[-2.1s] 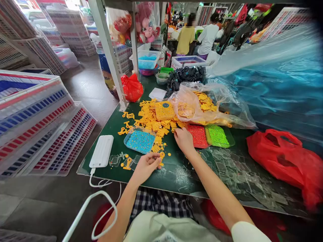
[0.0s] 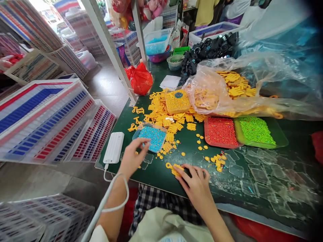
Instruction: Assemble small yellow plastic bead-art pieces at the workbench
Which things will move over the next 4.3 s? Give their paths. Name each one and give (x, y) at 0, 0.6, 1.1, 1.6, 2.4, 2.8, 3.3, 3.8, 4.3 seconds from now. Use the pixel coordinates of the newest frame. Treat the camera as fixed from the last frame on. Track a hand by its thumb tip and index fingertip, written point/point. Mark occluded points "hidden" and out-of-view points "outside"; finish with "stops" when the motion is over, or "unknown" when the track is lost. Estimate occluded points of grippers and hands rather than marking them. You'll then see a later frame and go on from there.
left hand: (149, 144)/(151, 142) (148, 146)/(149, 146) (152, 141)/(150, 143) (184, 167)/(183, 165) (181, 163)/(182, 161) (184, 161)/(182, 162) (179, 158)/(181, 156) (180, 160)/(183, 160) (179, 163)/(181, 164)
right hand: (178, 175)/(174, 168) (178, 175)/(172, 170) (178, 173)/(173, 170) (179, 172)/(183, 165) (179, 172)/(182, 166) stops

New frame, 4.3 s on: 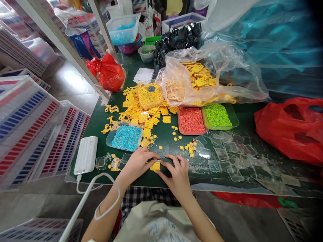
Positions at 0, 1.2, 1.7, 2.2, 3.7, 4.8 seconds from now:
left hand: (156, 158)/(158, 158) (154, 96)/(152, 92) (153, 97)/(151, 94) (160, 143)/(160, 143) (151, 159)/(152, 159) (158, 149)/(156, 152)

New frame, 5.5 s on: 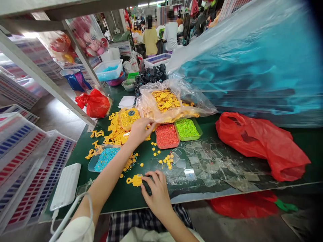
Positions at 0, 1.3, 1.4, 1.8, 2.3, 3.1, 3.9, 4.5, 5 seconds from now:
left hand: (155, 124)/(155, 125) (157, 148)/(159, 148) (148, 161)/(150, 160) (134, 175)/(136, 174) (138, 182)/(139, 182) (130, 182)/(132, 181) (134, 184)/(134, 186) (136, 178)/(138, 180) (155, 183)/(154, 183)
right hand: (144, 184)/(141, 179) (161, 172)/(156, 169) (181, 149)/(176, 147) (183, 133)/(181, 132) (181, 132)/(182, 132) (154, 183)/(153, 183) (157, 183)/(155, 182) stops

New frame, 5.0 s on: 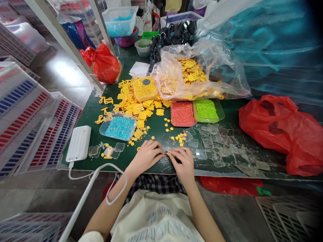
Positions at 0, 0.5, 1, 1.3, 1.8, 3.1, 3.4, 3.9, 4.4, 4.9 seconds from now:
clear plastic cover: hidden hidden hidden hidden hidden hidden hidden hidden (164, 155) (145, 160)
left hand: (166, 155)/(164, 155) (173, 124)/(171, 124) (164, 123)/(162, 125) (147, 144)/(149, 145) (144, 151)/(147, 149) (139, 147)/(140, 148) (139, 147)/(140, 148) (140, 148)/(141, 148) (146, 154)/(151, 153) (148, 167)/(152, 154)
right hand: (169, 154)/(167, 152) (168, 153)/(166, 152) (149, 156)/(148, 155) (149, 155)/(148, 154) (150, 153)/(148, 151) (191, 132)/(188, 130) (205, 114)/(205, 114) (192, 142)/(197, 142) (168, 154)/(167, 157) (149, 156)/(146, 158)

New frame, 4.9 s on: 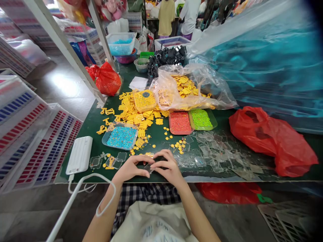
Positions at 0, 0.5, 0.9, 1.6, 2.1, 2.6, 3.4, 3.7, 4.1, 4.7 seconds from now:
yellow plastic bead frame with ring: (149, 157) (148, 158) (148, 158) (148, 159) (153, 164) (166, 167) (164, 174) (162, 175) (162, 176) (163, 180)
clear plastic cover: (148, 168) (148, 157) (149, 159) (149, 158) (153, 165) (166, 168) (164, 176) (163, 177) (162, 178) (163, 183)
left hand: (152, 175)/(154, 162) (153, 163)/(151, 150) (152, 166)/(150, 150) (147, 161)/(150, 152) (150, 170)/(153, 156) (151, 173)/(154, 172) (149, 177)/(153, 180) (147, 174)/(150, 181) (147, 175)/(150, 181) (134, 166)/(136, 172)
right hand: (152, 164)/(150, 166) (160, 154)/(156, 152) (158, 155)/(154, 153) (151, 161)/(151, 155) (158, 160)/(156, 165) (165, 170)/(159, 177) (160, 179)/(157, 185) (159, 180)/(155, 187) (158, 181)/(154, 189) (159, 184)/(157, 197)

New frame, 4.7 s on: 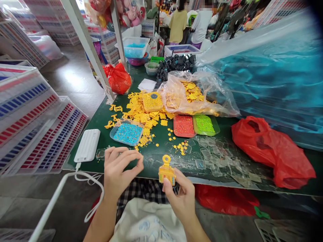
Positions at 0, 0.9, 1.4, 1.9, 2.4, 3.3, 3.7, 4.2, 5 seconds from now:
yellow plastic bead frame with ring: (167, 173) (166, 165) hidden hidden hidden hidden hidden hidden hidden
clear plastic cover: (167, 175) (166, 166) hidden hidden hidden hidden hidden hidden hidden
square yellow plastic piece: (164, 122) (164, 122) (164, 122) (164, 122) (164, 122) (167, 128) (169, 128) (169, 126) (164, 138)
left hand: (143, 157)/(145, 162) (157, 164)/(156, 166) (154, 154)/(153, 155) (156, 157)/(155, 158) (165, 134)/(165, 127) (168, 130)/(168, 128) (169, 129)/(168, 127) (173, 131)/(167, 128) (164, 143)/(162, 141)
right hand: (164, 176)/(160, 187) (163, 168)/(157, 169) (204, 86)/(201, 100) (200, 128)/(196, 134) (182, 152)/(181, 148) (181, 153)/(180, 147) (179, 152)/(180, 146) (183, 150)/(183, 143) (187, 151)/(184, 147)

